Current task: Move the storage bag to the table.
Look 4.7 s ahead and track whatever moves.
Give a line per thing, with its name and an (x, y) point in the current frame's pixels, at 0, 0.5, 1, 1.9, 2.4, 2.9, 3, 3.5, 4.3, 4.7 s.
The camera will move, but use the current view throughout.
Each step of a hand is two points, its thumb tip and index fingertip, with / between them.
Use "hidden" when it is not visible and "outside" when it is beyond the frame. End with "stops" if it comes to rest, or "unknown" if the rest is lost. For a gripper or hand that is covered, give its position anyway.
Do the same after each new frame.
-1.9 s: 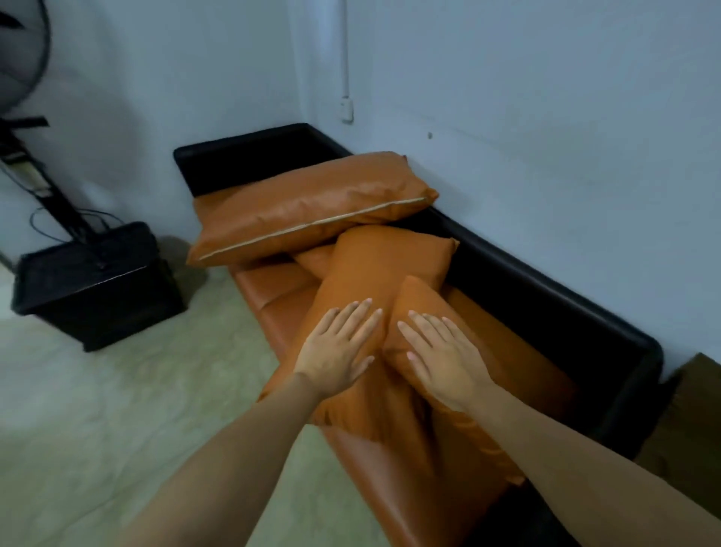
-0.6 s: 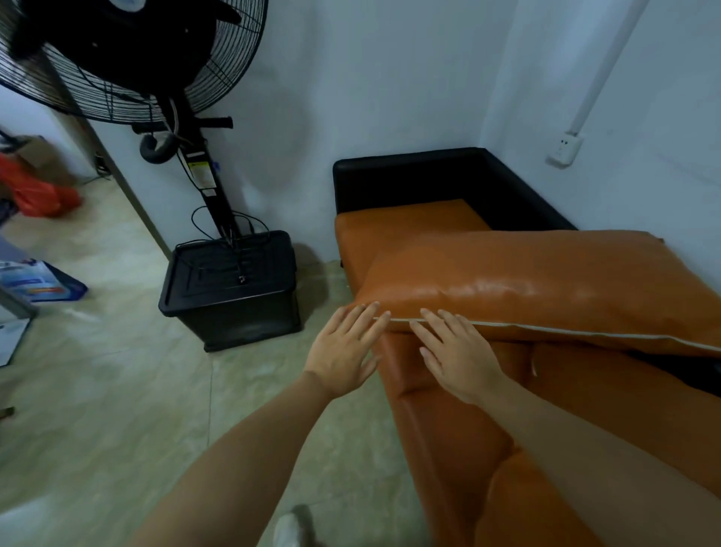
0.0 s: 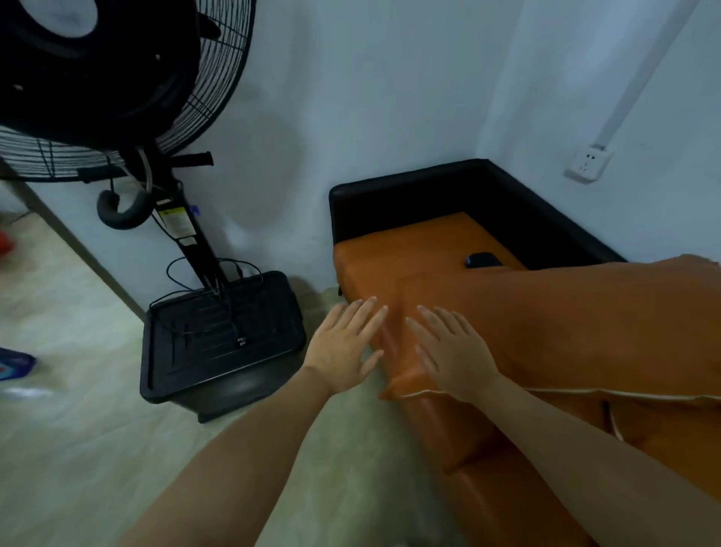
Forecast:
black storage bag with blue zipper: (483, 262) (483, 262) (483, 262) (483, 262) (487, 267) (486, 266) (485, 264) (481, 243) (501, 229) (518, 245)
left hand: (382, 352)/(377, 310) (402, 258)/(401, 229) (451, 225)/(455, 206) (472, 249)/(476, 235) (466, 257)/(467, 248) (459, 258)/(461, 250) (457, 255)/(458, 247) (454, 240)/(456, 230) (466, 223)/(472, 206) (479, 236)/(486, 223)
right hand: (421, 346)/(415, 325) (430, 256)/(428, 249) (473, 227)/(476, 226) (480, 254)/(489, 242) (470, 276)/(484, 253) (470, 276)/(479, 250) (469, 274)/(478, 247) (465, 255)/(472, 228) (486, 247)/(490, 214) (493, 265)/(504, 225)

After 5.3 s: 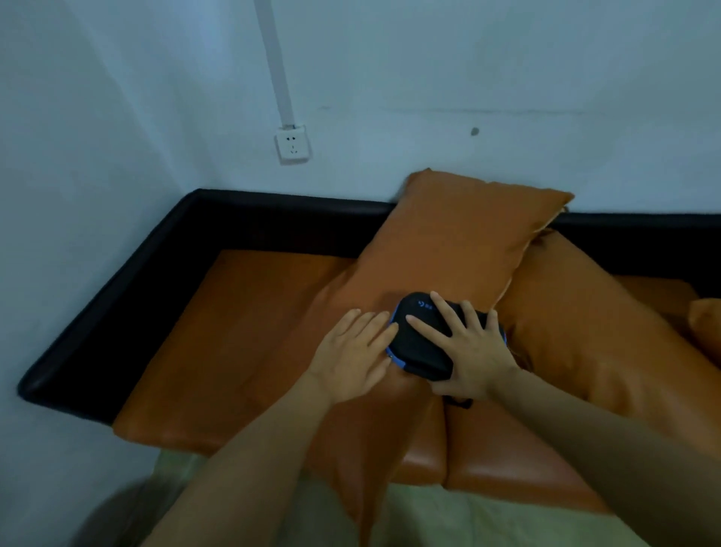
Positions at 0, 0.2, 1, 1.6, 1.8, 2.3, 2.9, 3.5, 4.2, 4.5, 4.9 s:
black storage bag with blue zipper: (444, 341) (498, 364) outside outside outside outside outside outside outside outside outside
left hand: (388, 359)/(387, 326) (441, 374)/(439, 339) outside outside outside outside outside outside outside outside outside
right hand: (428, 386)/(410, 315) (478, 407)/(466, 333) outside outside outside outside outside outside outside outside outside

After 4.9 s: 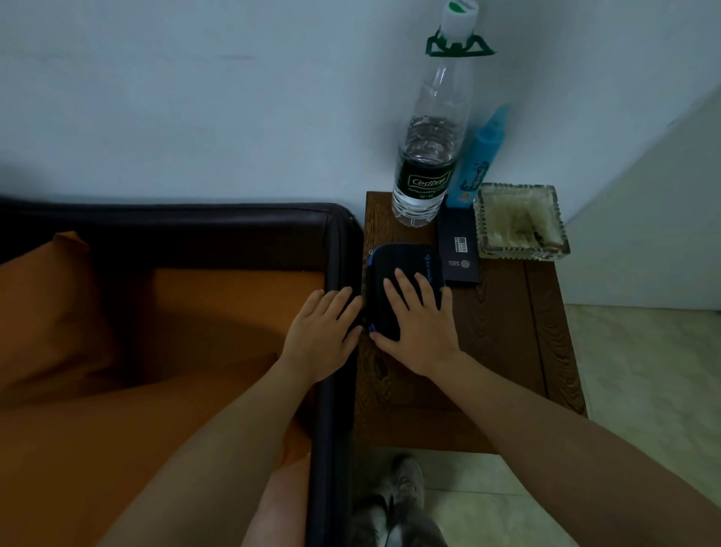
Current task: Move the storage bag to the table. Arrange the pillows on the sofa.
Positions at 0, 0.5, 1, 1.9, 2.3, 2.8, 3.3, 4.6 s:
black storage bag with blue zipper: (402, 293) (401, 272) (400, 270) (411, 261) stops
small orange pillow: (113, 451) (113, 451) (113, 451) (113, 451) (113, 451) (113, 451) (113, 451) (124, 429)
left hand: (358, 325)/(354, 300) (357, 298)/(351, 276) (358, 301)/(351, 278) (214, 461)/(201, 407) outside outside outside (7, 525)/outside
right hand: (372, 331)/(390, 284) (371, 303)/(391, 259) (380, 302)/(393, 264) (251, 436)/(243, 387) outside/(124, 506) outside outside/(52, 535) (122, 512)/(62, 452)

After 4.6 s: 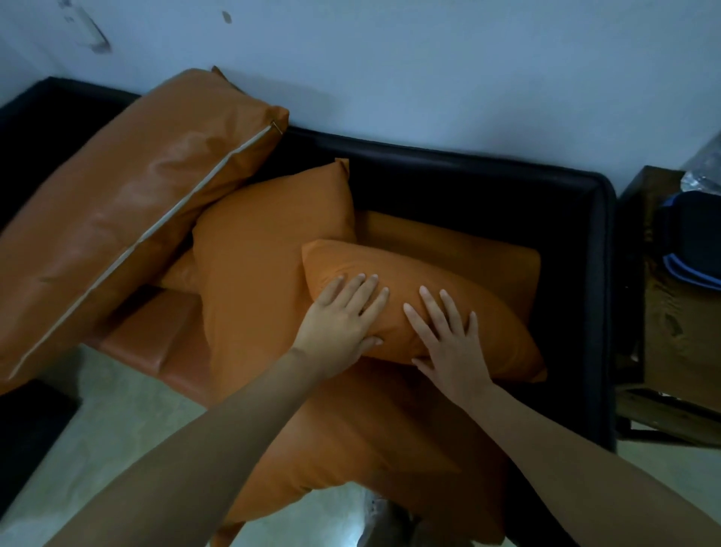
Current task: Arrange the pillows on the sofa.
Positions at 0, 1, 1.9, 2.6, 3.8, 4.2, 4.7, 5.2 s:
small orange pillow: (417, 310) (424, 293) (468, 350) (520, 376) (508, 418) (503, 414) (503, 413) (504, 430)
left hand: (374, 341)/(378, 289) (387, 320)/(400, 283) (424, 411)/(416, 373) (536, 468)/(504, 440) (543, 523)/(476, 486) (538, 507)/(496, 467) (530, 504)/(491, 467) (515, 520)/(486, 472)
right hand: (417, 372)/(409, 303) (464, 346)/(441, 290) (531, 365)/(487, 339) (589, 355)/(533, 373) (539, 462)/(485, 422) (533, 461)/(488, 422) (528, 462)/(485, 424) (520, 465)/(483, 426)

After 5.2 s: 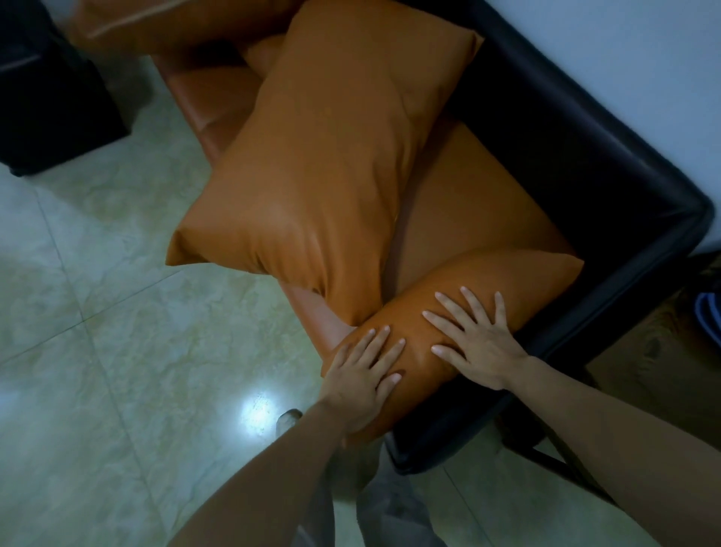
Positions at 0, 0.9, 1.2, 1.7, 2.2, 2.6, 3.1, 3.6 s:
large orange pillow with white zipper: (175, 23) (175, 23) (175, 23) (175, 23) (175, 23) (175, 23) (175, 23) outside
left hand: (399, 372)/(403, 335) (179, 269)/(187, 231) (146, 197)/(147, 149) (103, 85)/(99, 42) outside outside outside outside
right hand: (433, 346)/(426, 312) (241, 246)/(247, 231) (203, 159)/(214, 155) (155, 55)/(175, 62) outside outside outside outside

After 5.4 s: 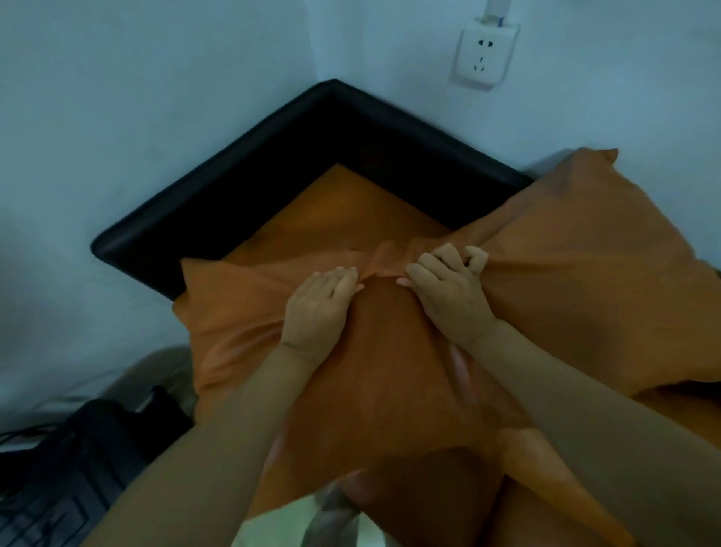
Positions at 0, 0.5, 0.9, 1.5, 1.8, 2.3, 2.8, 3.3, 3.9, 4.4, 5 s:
large orange pillow with white zipper: (445, 321) (386, 289) (383, 288) (384, 281) (375, 278) stops
small orange pillow: (563, 468) (563, 468) (563, 468) (563, 468) (563, 468) (563, 468) (518, 421) (517, 416) (520, 416) (521, 428) (512, 434)
left hand: (354, 275)/(348, 268) (297, 313)/(293, 287) (321, 327)/(314, 291) (319, 320)/(310, 288) (364, 369)/(362, 333) (464, 455)/(477, 405) (471, 459)/(512, 405) (472, 445)/(505, 404) (474, 435)/(500, 406) (493, 448)/(511, 415) (455, 479)/(502, 425)
right hand: (400, 266)/(415, 271) (325, 289)/(321, 261) (326, 313)/(324, 283) (334, 309)/(333, 282) (385, 372)/(384, 337) (498, 459)/(504, 421) (506, 487)/(518, 419) (519, 470)/(519, 419) (530, 482)/(522, 428) (541, 472)/(529, 421) (542, 528)/(550, 448)

